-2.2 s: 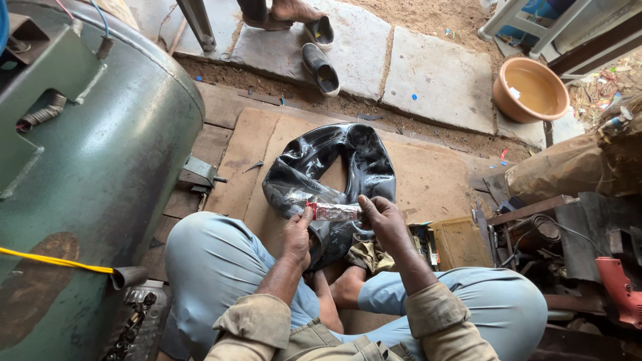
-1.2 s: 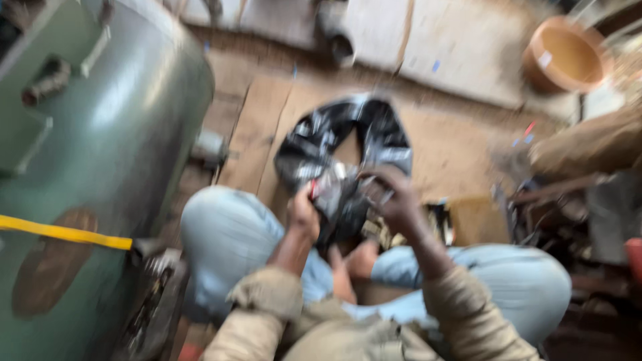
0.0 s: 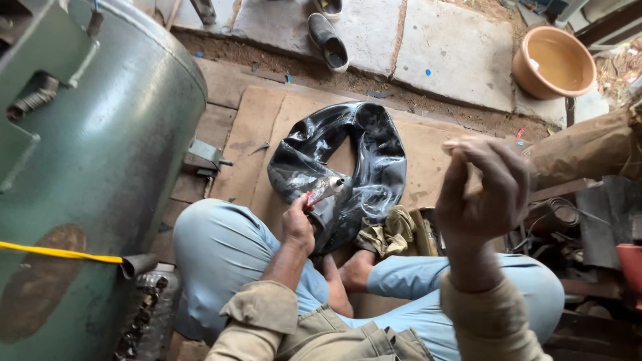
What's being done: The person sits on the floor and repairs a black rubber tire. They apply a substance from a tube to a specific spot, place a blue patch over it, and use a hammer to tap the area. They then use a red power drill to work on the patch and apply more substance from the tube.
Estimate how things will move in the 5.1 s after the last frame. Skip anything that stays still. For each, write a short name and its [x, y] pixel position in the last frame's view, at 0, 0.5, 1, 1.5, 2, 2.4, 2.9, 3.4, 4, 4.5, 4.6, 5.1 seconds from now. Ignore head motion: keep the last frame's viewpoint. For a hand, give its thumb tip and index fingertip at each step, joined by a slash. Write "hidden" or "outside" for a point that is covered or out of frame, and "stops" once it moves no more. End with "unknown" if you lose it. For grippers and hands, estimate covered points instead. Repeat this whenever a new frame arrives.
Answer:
silver and red glue tube: [324, 193] [322, 195] [320, 200] [325, 200] [323, 186] [335, 221] [359, 177] [406, 137] [340, 178] [338, 177] [336, 178] [342, 176]
left hand: [302, 195]/[309, 203] [301, 195]/[308, 201] [299, 197]/[306, 203] [301, 199]/[306, 206] [303, 182]/[315, 183] [314, 197]/[322, 200] [305, 196]/[289, 184] [304, 203]/[304, 202] [306, 204]/[306, 195] stops
right hand: [379, 182]/[392, 163] [348, 179]/[358, 180] [338, 196]/[344, 186] [346, 198]/[344, 188] [374, 175]/[369, 174] [336, 198]/[330, 213] [364, 174]/[361, 182] [426, 135]/[410, 145] [343, 171]/[342, 172] stops

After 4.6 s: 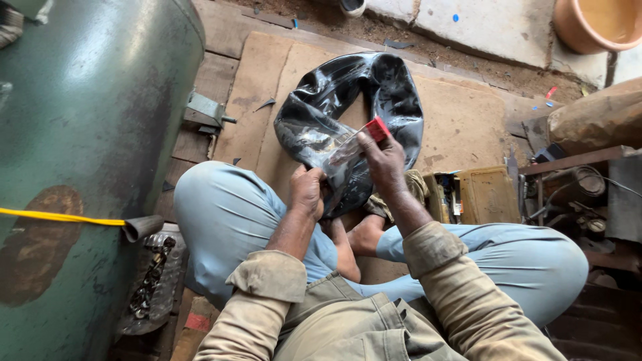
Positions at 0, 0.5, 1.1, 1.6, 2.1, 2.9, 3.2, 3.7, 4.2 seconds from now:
silver and red glue tube: [358, 143] [365, 141] [372, 136] [350, 165] [338, 178] [345, 177] [342, 181] [342, 183] [349, 181]
left hand: [326, 171]/[326, 160] [325, 172]/[326, 161] [326, 174]/[326, 161] [358, 170]/[302, 148] [348, 177]/[321, 136] [343, 186]/[319, 135] [342, 186]/[320, 135] [341, 183]/[320, 137] [357, 188]/[315, 139]
right hand: [364, 135]/[363, 135] [367, 133]/[366, 134] [384, 127]/[377, 134] [370, 161]/[354, 169] [389, 181]/[383, 178] [369, 166]/[361, 161] [354, 178]/[347, 171] [341, 172]/[363, 173] [344, 185]/[354, 173]

